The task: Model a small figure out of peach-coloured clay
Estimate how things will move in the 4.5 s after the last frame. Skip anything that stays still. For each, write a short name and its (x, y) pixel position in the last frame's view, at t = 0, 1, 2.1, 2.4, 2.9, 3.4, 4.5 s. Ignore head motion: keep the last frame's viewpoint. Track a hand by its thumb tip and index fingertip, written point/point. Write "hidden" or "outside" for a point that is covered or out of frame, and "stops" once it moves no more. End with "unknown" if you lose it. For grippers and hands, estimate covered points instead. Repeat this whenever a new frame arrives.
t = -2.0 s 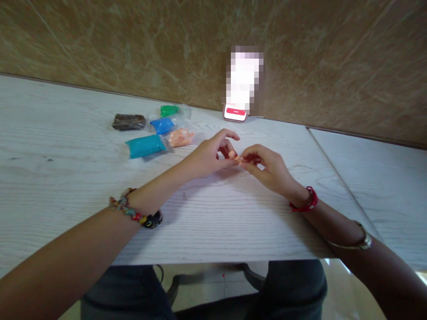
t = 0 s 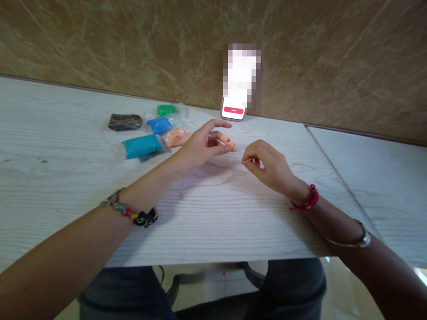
peach clay figure: (230, 145) (236, 159) (235, 162) stops
left hand: (233, 150)/(232, 131) (237, 163)/(234, 155) (232, 167)/(234, 151) stops

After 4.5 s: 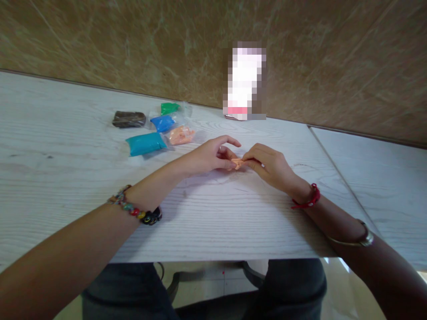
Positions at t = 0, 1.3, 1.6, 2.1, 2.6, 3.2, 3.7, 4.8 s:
left hand: (236, 168)/(240, 149) (236, 163)/(238, 150) (231, 162)/(235, 151) (226, 151)/(229, 149) (227, 150)/(229, 150) (177, 109)/(179, 107) (185, 133)/(180, 126) (181, 134)/(179, 128)
right hand: (244, 161)/(241, 164) (242, 167)/(239, 165) (242, 163)/(240, 167) (242, 161)/(241, 164) (245, 159)/(243, 160) (233, 134)/(227, 134) (192, 126)/(189, 128) (197, 125)/(195, 129)

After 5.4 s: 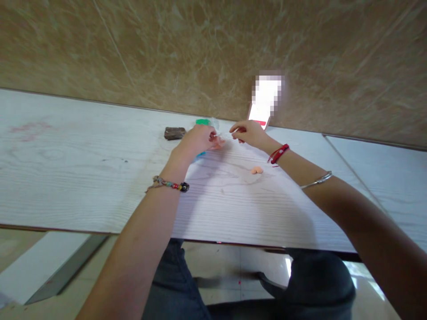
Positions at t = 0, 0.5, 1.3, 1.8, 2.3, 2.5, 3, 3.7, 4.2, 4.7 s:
small peach clay strip: hidden hidden hidden hidden hidden hidden (242, 130) (266, 164) (263, 163) hidden
left hand: (219, 142)/(215, 138) (216, 143)/(215, 138) (221, 143)/(216, 137) (218, 143)/(213, 137) (212, 143)/(212, 139) (213, 143)/(212, 140) (219, 142)/(211, 143) (239, 149)/(241, 148) (243, 149)/(245, 150) (241, 152)/(244, 154)
right hand: (235, 136)/(230, 135) (226, 140)/(225, 142) (250, 142)/(250, 146) (239, 141)/(236, 141) (227, 140)/(225, 142) (227, 139)/(225, 142) (242, 129)/(242, 133) (267, 164)/(264, 166) (265, 164)/(259, 160) (268, 171)/(260, 163)

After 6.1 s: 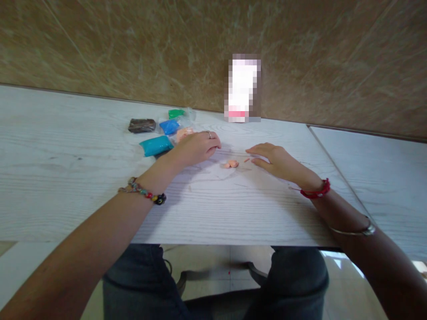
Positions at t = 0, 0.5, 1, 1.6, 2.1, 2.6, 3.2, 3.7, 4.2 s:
right hand: (249, 162)/(242, 156) (245, 159)/(242, 162) (247, 168)/(242, 164) (255, 159)/(245, 157) (255, 168)/(242, 164) (255, 162)/(243, 161) (251, 159)/(246, 152) (251, 161)/(244, 150) (253, 157)/(252, 159)

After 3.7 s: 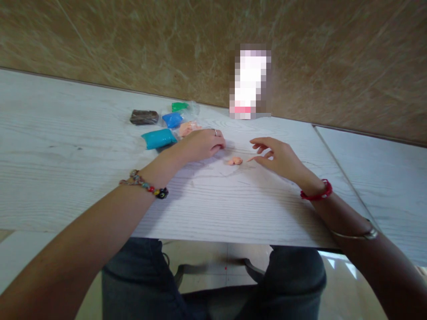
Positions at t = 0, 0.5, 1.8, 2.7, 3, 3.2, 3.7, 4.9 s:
small peach clay strip: (251, 159) (254, 155) (239, 162) (238, 164) (239, 164) (238, 163) (242, 163) hidden
left hand: (220, 145)/(222, 150) (219, 145)/(223, 150) (235, 158)/(236, 157) (234, 165)/(236, 163) (233, 164)/(235, 163) (234, 164)/(235, 162) (237, 165)/(235, 159) (237, 166)/(240, 154)
right hand: (255, 159)/(249, 147) (257, 155)/(256, 157) (239, 165)/(239, 166) (241, 164)/(240, 166) (240, 164)/(240, 166) (240, 163)/(241, 165) (243, 162)/(245, 164) (243, 164)/(240, 161)

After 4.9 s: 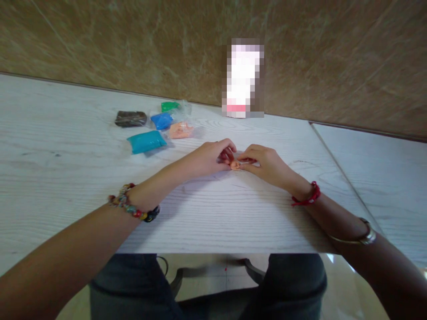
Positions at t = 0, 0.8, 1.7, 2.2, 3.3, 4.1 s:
left hand: (232, 168)/(235, 156) (228, 165)/(237, 151) (228, 170)/(239, 149) (235, 171)/(237, 147) (198, 133)/(201, 121) (163, 120)/(152, 112)
right hand: (238, 166)/(235, 163) (240, 169)/(238, 169) (237, 171)/(236, 168) (238, 169)/(236, 168) (256, 149)/(251, 151) (205, 127)/(202, 129)

